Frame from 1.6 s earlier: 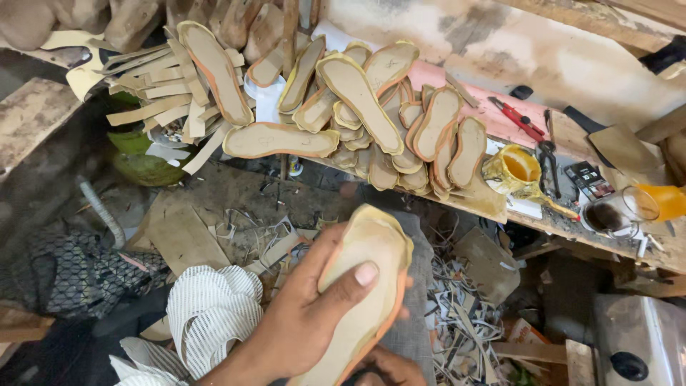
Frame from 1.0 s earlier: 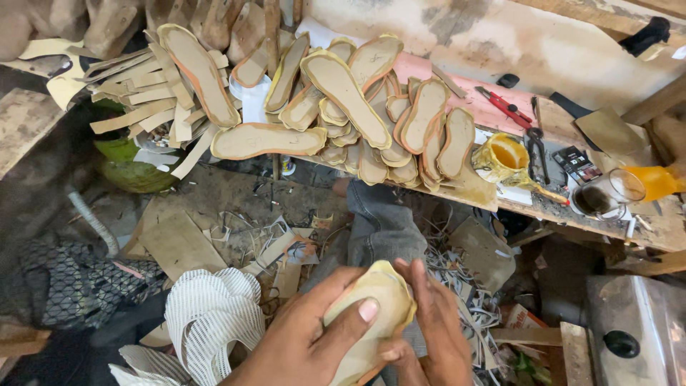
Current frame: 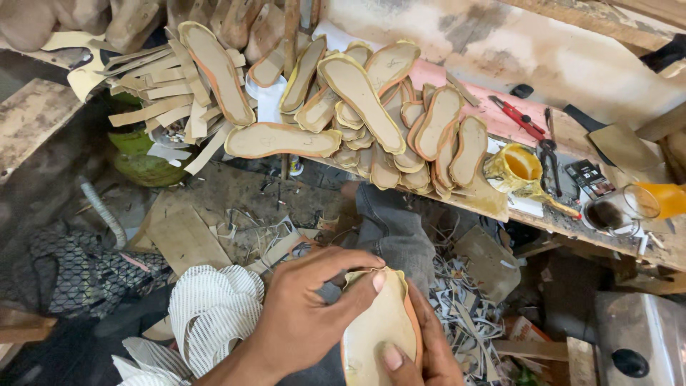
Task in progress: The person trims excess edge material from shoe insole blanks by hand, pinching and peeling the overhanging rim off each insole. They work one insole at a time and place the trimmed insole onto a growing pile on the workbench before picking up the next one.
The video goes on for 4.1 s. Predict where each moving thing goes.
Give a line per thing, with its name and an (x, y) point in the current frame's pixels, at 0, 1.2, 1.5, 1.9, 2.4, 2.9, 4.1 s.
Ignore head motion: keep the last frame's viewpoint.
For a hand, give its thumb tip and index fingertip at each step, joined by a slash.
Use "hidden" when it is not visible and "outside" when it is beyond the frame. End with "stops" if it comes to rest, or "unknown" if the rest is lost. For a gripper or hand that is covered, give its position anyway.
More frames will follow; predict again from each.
tan insole with orange backing: (379, 348) (344, 368) (342, 363) (345, 365) (360, 349) (293, 220) (329, 247)
left hand: (376, 287)/(377, 268) (377, 323)/(386, 314) (376, 325)/(389, 313) (381, 322)/(389, 303) (391, 313)/(394, 286) (369, 280)/(366, 254) (382, 296)/(385, 280)
right hand: (392, 344)/(406, 286) (422, 342)/(413, 309) (429, 329)/(403, 315) (405, 323)/(389, 331) (407, 309)/(392, 299) (401, 324)/(410, 280) (417, 324)/(408, 307)

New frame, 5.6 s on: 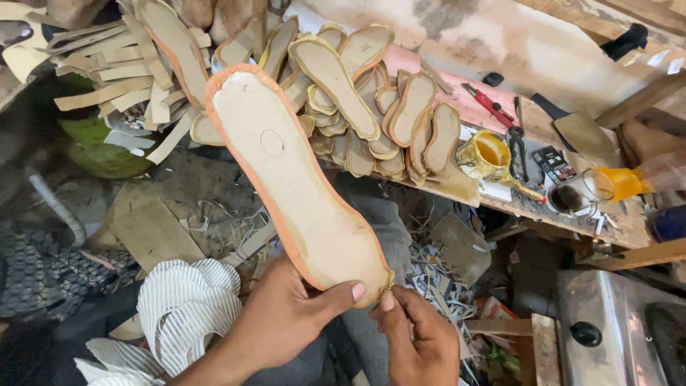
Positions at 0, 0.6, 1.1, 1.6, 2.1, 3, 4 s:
tan insole with orange backing: (300, 191) (317, 193) (339, 201) (358, 217) (353, 231) (357, 377) (316, 208)
left hand: (361, 289)/(367, 281) (352, 297)/(362, 285) (354, 302)/(367, 285) (359, 319)/(377, 282) (348, 336)/(370, 295) (390, 281)/(434, 325) (366, 315)/(367, 292)
right hand: (390, 302)/(380, 295) (389, 309)/(372, 307) (389, 309)/(366, 307) (393, 321)/(377, 324) (376, 338)/(373, 341) (453, 341)/(438, 302) (404, 329)/(412, 286)

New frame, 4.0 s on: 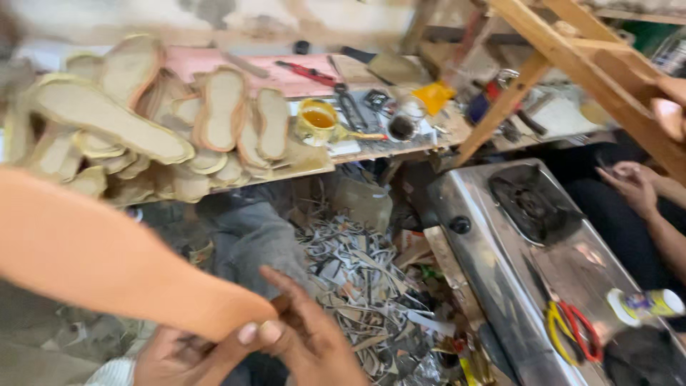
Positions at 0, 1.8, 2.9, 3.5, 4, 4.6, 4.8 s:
tan insole with orange backing and yellow rim: (107, 118) (107, 118) (199, 260) (179, 283) (202, 352) (196, 354) (194, 355)
left hand: (248, 331)/(243, 307) (76, 286)/(94, 269) (183, 254)/(188, 235) (194, 317)/(137, 263) (173, 309)/(184, 278) (167, 304)/(189, 281) (171, 302)/(180, 276)
right hand: (269, 328)/(268, 280) (462, 162)/(460, 144) (242, 266)/(240, 243) (261, 300)/(246, 259) (257, 298)/(237, 269) (240, 319)/(224, 316) (248, 322)/(224, 333)

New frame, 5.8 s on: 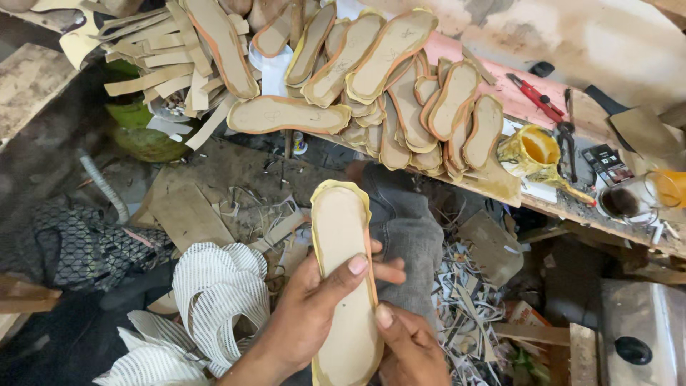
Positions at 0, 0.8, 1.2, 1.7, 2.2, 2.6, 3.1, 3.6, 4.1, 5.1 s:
tan insole with orange backing and yellow rim: (345, 284) (319, 261) (305, 263) (425, 334) (375, 311) (377, 329) (361, 320) (367, 317) (365, 297) (339, 267)
left hand: (356, 255)/(373, 242) (295, 215)/(305, 198) (271, 218)/(282, 201) (378, 308)/(394, 281) (369, 259)/(387, 234) (376, 260)/(375, 234) (371, 263)/(371, 235) (381, 266)/(394, 245) (369, 236)/(377, 213) (332, 200)/(335, 175)
right hand: (390, 309)/(360, 302) (374, 316)/(381, 282) (387, 316)/(392, 292) (462, 283)/(462, 238) (375, 314)/(393, 260) (387, 328)/(393, 282) (389, 308)/(402, 279) (402, 299)/(380, 290) (381, 310)/(365, 294) (371, 328)/(334, 309)

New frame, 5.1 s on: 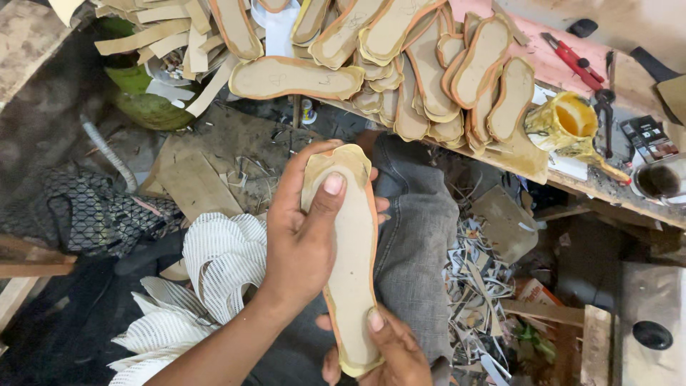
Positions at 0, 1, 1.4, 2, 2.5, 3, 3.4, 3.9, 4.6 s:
tan insole with orange backing and yellow rim: (346, 257) (367, 312) (400, 327) (367, 282) (349, 280) (358, 286) (357, 284) (345, 284) (347, 285)
left hand: (338, 178)/(343, 147) (370, 235)/(421, 243) (381, 263)/(422, 255) (408, 324)/(427, 259) (394, 316)/(414, 266) (406, 342)/(427, 277) (406, 336)/(428, 274) (400, 335)/(423, 273) (399, 352)/(412, 239)
right hand: (380, 315)/(341, 292) (400, 277)/(432, 230) (426, 280)/(456, 247) (442, 323)/(430, 293) (414, 324)/(414, 305) (416, 328)/(404, 288) (413, 329)/(420, 314) (416, 324)/(421, 311) (407, 341)/(407, 327)

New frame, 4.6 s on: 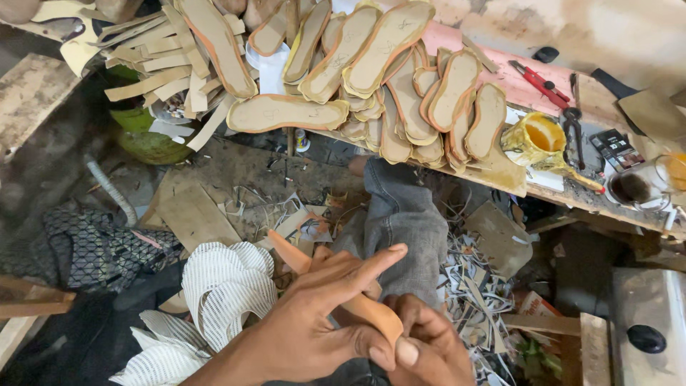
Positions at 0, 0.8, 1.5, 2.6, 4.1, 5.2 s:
tan insole with orange backing and yellow rim: (341, 292) (365, 323) (328, 337) (384, 280) (387, 306) (373, 306)
left hand: (389, 346)/(395, 244) (380, 274)/(394, 231) (369, 303)/(385, 269) (398, 326)/(418, 304) (373, 246)/(374, 218) (361, 252)/(346, 228)
right hand: (400, 344)/(400, 331) (387, 305)/(389, 289) (404, 322)/(405, 288) (449, 300)/(437, 266) (405, 326)/(416, 282) (378, 334)/(392, 286)

